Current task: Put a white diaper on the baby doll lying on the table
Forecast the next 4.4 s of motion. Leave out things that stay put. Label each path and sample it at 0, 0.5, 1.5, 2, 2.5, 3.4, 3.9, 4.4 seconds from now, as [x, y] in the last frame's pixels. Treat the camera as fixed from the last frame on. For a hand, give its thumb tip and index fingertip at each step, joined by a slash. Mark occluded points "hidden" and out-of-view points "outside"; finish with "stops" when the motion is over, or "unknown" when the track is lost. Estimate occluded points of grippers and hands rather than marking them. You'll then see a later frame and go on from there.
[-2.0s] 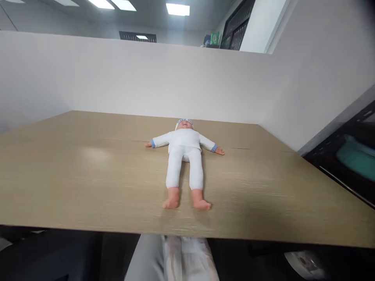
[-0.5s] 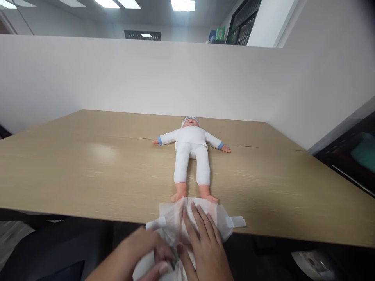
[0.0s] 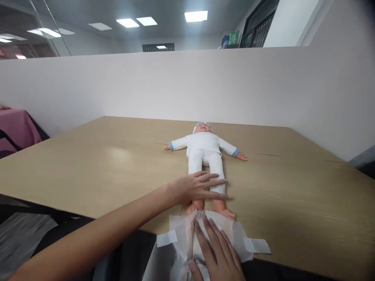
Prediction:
baby doll in white outfit: [204, 153] [204, 151] [219, 136] [202, 145] [203, 149] stops
white diaper: [202, 254] [205, 228] hidden hidden [203, 172] [198, 176] [199, 163] [201, 151]
left hand: [194, 197]/[228, 198] [220, 187]/[232, 186] [214, 148]/[226, 139] [215, 161]/[223, 151] [192, 178]/[199, 167] [183, 194]/[192, 182] [189, 151]/[189, 157] [197, 134]/[195, 141]
right hand: [196, 253]/[198, 226] [196, 237]/[195, 213] unknown

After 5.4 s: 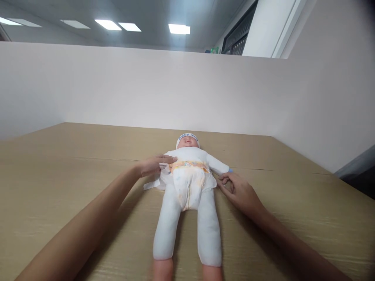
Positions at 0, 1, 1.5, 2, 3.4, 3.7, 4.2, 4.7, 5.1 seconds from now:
white diaper: [189, 182] [188, 186] [188, 188] [188, 188] [188, 192] [189, 191] [187, 188] [186, 188] [188, 192]
left hand: [180, 160]/[177, 168] [216, 183]/[210, 173] [213, 181]/[211, 158] [213, 181]/[212, 158] [162, 169]/[157, 178] [176, 166]/[173, 174] [155, 167]/[149, 179] [152, 172]/[147, 182] [151, 170]/[145, 181]
right hand: [219, 182]/[220, 182] [222, 174]/[231, 184] [201, 166]/[208, 175] [212, 186]/[204, 174] unknown

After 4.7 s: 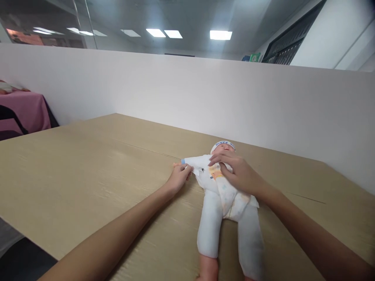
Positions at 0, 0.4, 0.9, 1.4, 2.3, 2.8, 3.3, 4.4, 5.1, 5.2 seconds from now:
left hand: [193, 168]/[188, 176] [193, 166]/[186, 175] [205, 165]/[197, 173] [227, 169]/[217, 176] [224, 181]/[222, 165] [223, 181]/[220, 171] [224, 180]/[230, 175] [228, 212]/[222, 211] [224, 210]/[211, 195] [226, 210]/[212, 195]
right hand: [220, 167]/[210, 168] [210, 180]/[208, 190] [219, 165]/[219, 172] [226, 161]/[226, 176] [223, 173]/[230, 179] [222, 173]/[229, 176] [239, 185]/[234, 181] [239, 226]/[234, 217] [247, 217]/[251, 217] [247, 217]/[248, 217]

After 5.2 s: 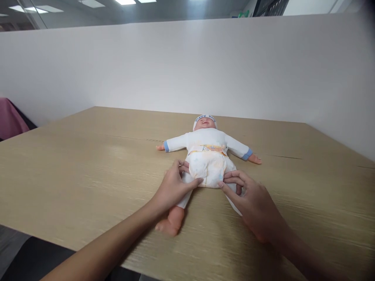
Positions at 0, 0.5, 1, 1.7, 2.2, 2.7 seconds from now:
left hand: [202, 180]/[191, 169] [203, 176]/[200, 173] [204, 175]/[200, 178] [197, 166]/[194, 175] [195, 168]/[188, 167] [184, 166]/[182, 165]
right hand: [220, 182]/[224, 182] [217, 182]/[219, 183] [218, 182]/[219, 183] [213, 181]/[215, 187] [217, 181]/[221, 181] [236, 189]/[231, 175]

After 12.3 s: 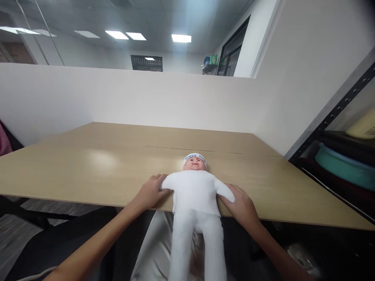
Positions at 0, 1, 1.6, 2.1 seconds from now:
baby doll in white outfit: [196, 212] [187, 159] [187, 155] [187, 155]
left hand: [169, 190]/[170, 181] [173, 150]/[171, 144] [165, 151]/[165, 144] [160, 150]/[160, 148]
right hand: [221, 193]/[221, 189] [202, 154]/[203, 153] [206, 155]/[206, 151] [209, 155]/[209, 151]

